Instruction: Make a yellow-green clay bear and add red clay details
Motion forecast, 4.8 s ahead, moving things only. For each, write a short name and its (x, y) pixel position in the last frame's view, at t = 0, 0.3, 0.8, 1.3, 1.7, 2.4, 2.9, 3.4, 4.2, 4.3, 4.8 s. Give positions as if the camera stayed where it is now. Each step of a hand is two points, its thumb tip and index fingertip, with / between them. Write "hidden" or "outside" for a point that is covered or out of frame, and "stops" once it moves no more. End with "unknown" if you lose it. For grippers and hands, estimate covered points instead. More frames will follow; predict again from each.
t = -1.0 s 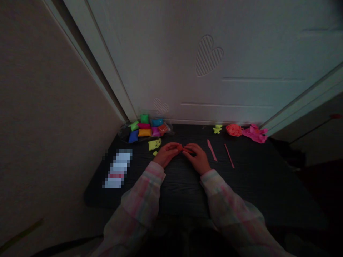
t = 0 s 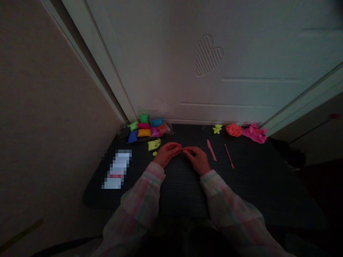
left hand: (179, 150)/(178, 145) (178, 149)/(177, 145) (177, 148)/(176, 144) (176, 147)/(175, 143) (175, 146)/(174, 143) (174, 144)/(174, 143) (177, 145)/(176, 145) (179, 147)/(178, 147) stops

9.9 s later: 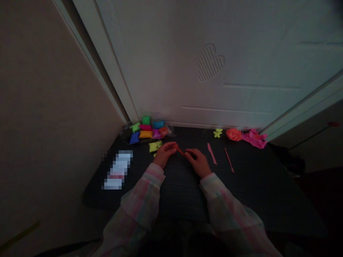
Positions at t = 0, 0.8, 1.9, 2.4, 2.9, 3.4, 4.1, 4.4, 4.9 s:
red clay piece with rounded end: (179, 150) (189, 148) (192, 146) (191, 147) (191, 147) (191, 147) (181, 155) stops
left hand: (177, 151)/(176, 144) (176, 148)/(177, 144) (159, 158)/(159, 154) (161, 158)/(163, 154) (163, 157)/(162, 158) (158, 157)/(162, 152) (174, 152)/(176, 154) (178, 155)/(179, 155) (178, 156)/(179, 155)
right hand: (186, 154)/(184, 152) (189, 151)/(189, 151) (191, 150)/(193, 149) (190, 151)/(193, 150) (192, 151)/(191, 150) (192, 150)/(191, 149) (185, 157)/(181, 156) (181, 161)/(180, 155) (181, 161)/(181, 157)

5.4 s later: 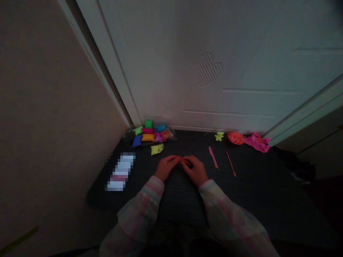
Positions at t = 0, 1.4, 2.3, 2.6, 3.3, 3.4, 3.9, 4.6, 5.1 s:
red clay piece with rounded end: (182, 160) (184, 156) (184, 152) (184, 152) (185, 154) (184, 154) (185, 157) stops
pink plastic clay knife: (213, 157) (213, 157) (213, 157) (213, 157) (213, 157) (213, 157) (213, 155) (196, 155) (189, 160)
left hand: (179, 159)/(181, 158) (173, 157)/(173, 152) (186, 158)/(184, 149) (185, 156)/(183, 147) (186, 157)/(185, 146) (186, 157)/(186, 148) (186, 159)/(187, 154) (185, 160)/(185, 159) (186, 159)/(185, 159)
right hand: (182, 164)/(181, 161) (187, 160)/(186, 157) (188, 157)/(187, 153) (187, 157)/(187, 152) (188, 158)/(187, 154) (187, 158)/(186, 155) (209, 155)/(214, 155) (196, 157)/(196, 151) (191, 162)/(190, 158)

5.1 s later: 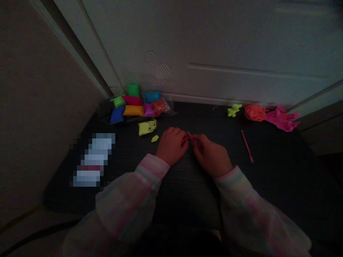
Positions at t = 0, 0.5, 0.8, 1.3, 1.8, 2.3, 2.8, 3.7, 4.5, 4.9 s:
pink plastic clay knife: (195, 143) (192, 142) (192, 142) (192, 141) (209, 134) stops
short red clay strip: hidden hidden hidden (194, 135) (194, 135) (195, 135) (200, 131) (197, 132) (189, 142) (189, 140)
left hand: (187, 141)/(185, 140) (187, 142)/(186, 140) (187, 141)/(186, 140) (187, 141)/(185, 141) (186, 142)/(186, 140) (185, 141)/(187, 138) (183, 142)/(189, 135) (181, 138)/(186, 121) (188, 139)/(190, 140) (188, 138)/(189, 138)
right hand: (195, 145)/(193, 139) (194, 147)/(192, 141) (192, 144)/(191, 142) (194, 146)/(193, 142) (210, 134)/(209, 133) (196, 138)/(194, 135) (199, 135)/(200, 132) (197, 136)/(197, 128) (191, 150)/(192, 137) (192, 149)/(190, 142)

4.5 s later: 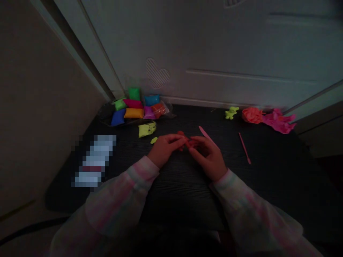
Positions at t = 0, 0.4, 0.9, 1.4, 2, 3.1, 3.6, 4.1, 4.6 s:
left hand: (186, 141)/(188, 142) (186, 140)/(187, 139) (189, 146)/(185, 138) (193, 151)/(193, 147) (195, 153)/(192, 151) (190, 146)/(191, 139) (189, 144)/(191, 143) (190, 145)/(191, 143) (191, 147)/(192, 143)
right hand: (190, 151)/(190, 139) (190, 151)/(188, 144) (192, 148)/(190, 140) (191, 144)/(190, 145) (192, 144)/(191, 143) (193, 143)/(194, 141) (191, 145)/(191, 142) stops

